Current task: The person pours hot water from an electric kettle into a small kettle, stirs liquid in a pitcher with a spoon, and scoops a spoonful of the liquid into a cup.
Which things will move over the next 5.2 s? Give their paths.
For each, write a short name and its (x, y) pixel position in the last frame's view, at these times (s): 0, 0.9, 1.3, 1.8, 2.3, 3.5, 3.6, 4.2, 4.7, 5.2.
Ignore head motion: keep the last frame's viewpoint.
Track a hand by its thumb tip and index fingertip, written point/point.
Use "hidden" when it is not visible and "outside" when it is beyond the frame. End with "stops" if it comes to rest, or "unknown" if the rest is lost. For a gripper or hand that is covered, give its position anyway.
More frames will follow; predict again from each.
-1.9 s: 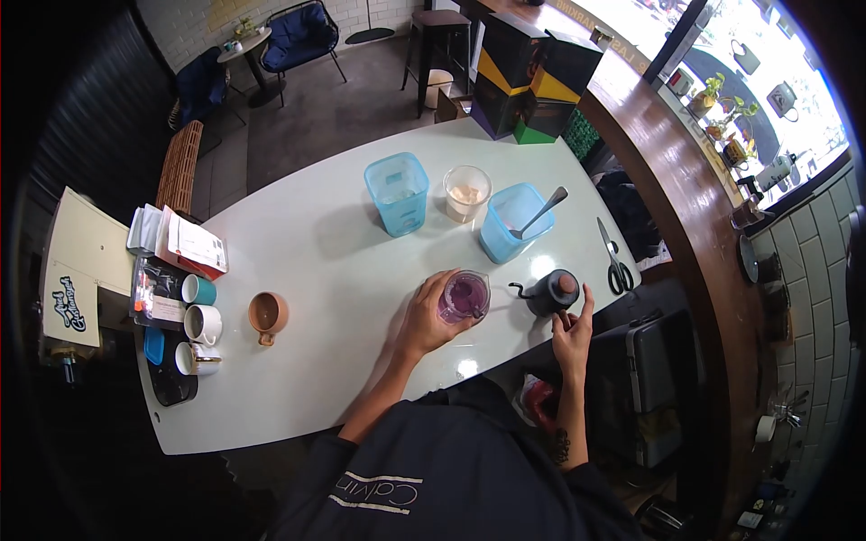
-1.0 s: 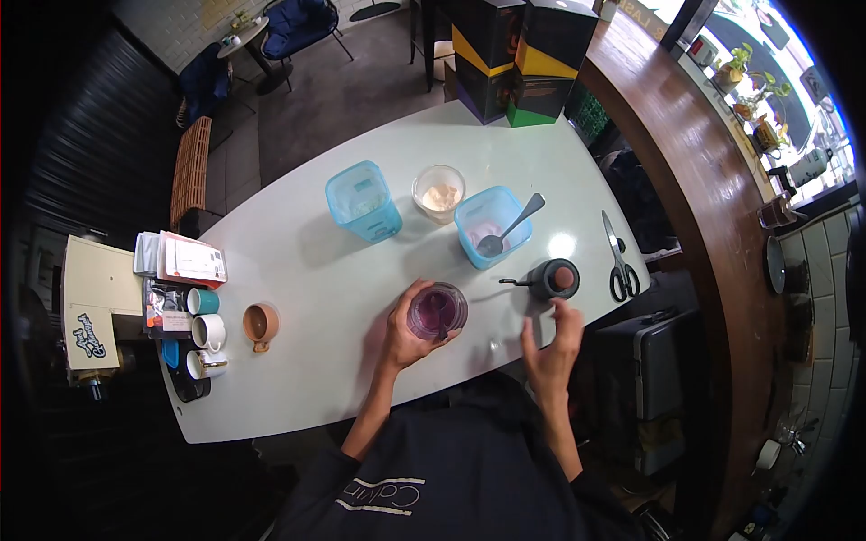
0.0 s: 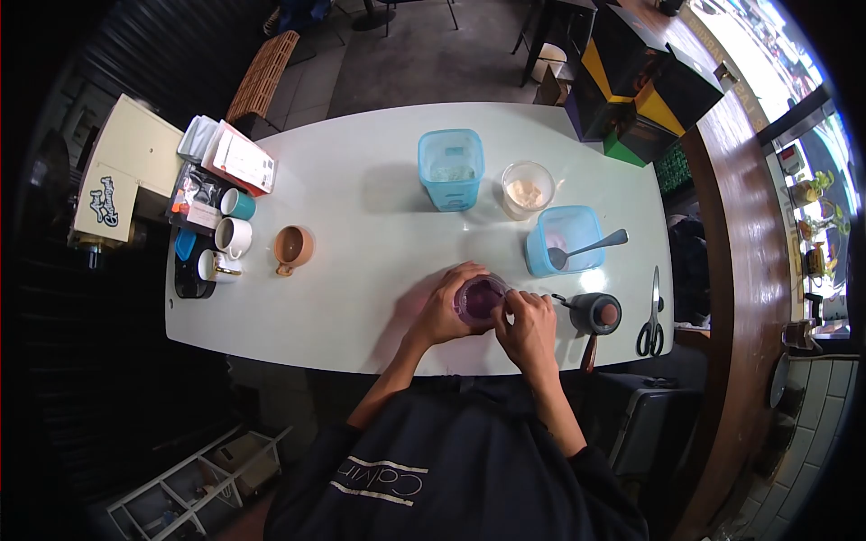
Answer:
right hand: (499, 305)/(508, 310) (501, 297)/(507, 300) (504, 315)/(499, 310) (496, 298)/(498, 296) (503, 301)/(503, 298) (496, 314)/(495, 305) (497, 317)/(497, 307) (504, 325)/(503, 317) (501, 323)/(501, 313) (507, 324)/(507, 311)

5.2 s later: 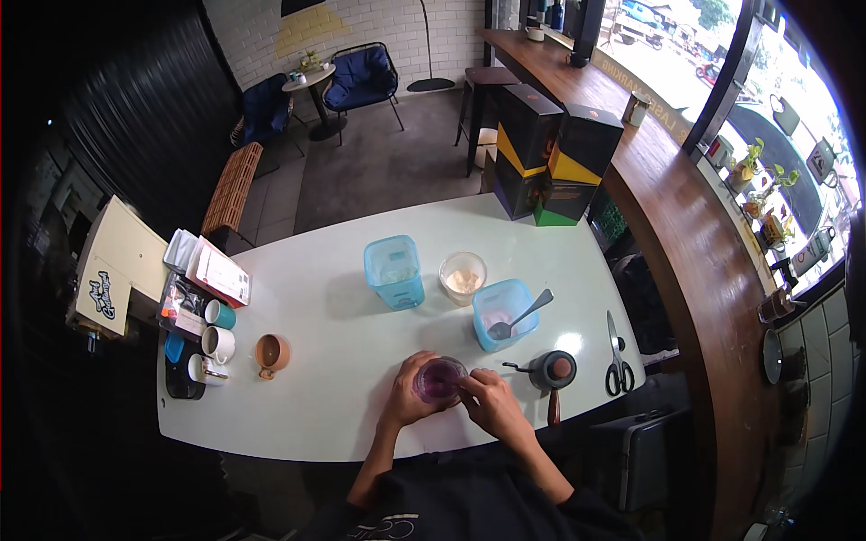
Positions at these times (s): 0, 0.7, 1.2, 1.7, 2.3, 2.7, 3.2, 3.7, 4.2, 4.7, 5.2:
small metal stirring spoon: (453, 384) (452, 380) (452, 383) (446, 380) (449, 377) (442, 382) (440, 379) (443, 374) (449, 373) (436, 385) (437, 377)
right hand: (462, 396)/(459, 384) (459, 388)/(457, 382) (464, 395)/(458, 385) (456, 389)/(452, 380) (457, 390)/(450, 380) (455, 398)/(443, 385) (450, 391)/(441, 381) (453, 386)/(446, 376) (458, 388)/(449, 377) (449, 398)/(439, 387) (449, 385)/(443, 376)

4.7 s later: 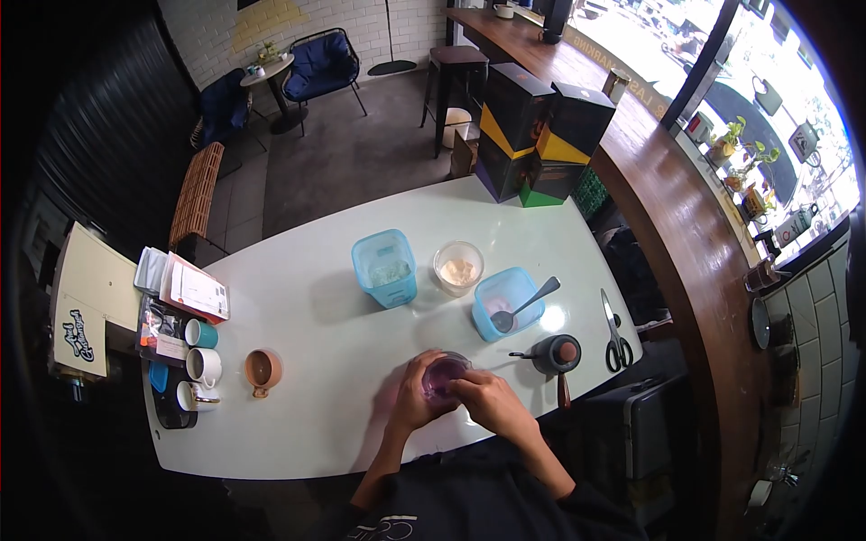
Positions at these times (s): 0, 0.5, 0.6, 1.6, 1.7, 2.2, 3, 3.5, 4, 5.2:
small metal stirring spoon: (447, 385) (447, 377) (445, 381) (458, 376) (460, 373) (445, 385) (456, 378) (449, 383) (456, 373) (462, 372)
right hand: (462, 397)/(450, 387) (460, 384)/(453, 375) (458, 388)/(450, 379) (468, 393)/(456, 384) (471, 383)/(460, 376) (458, 393)/(447, 383) (468, 389)/(456, 382) (464, 394)/(452, 385) (470, 384)/(459, 375) (474, 382)/(463, 373)

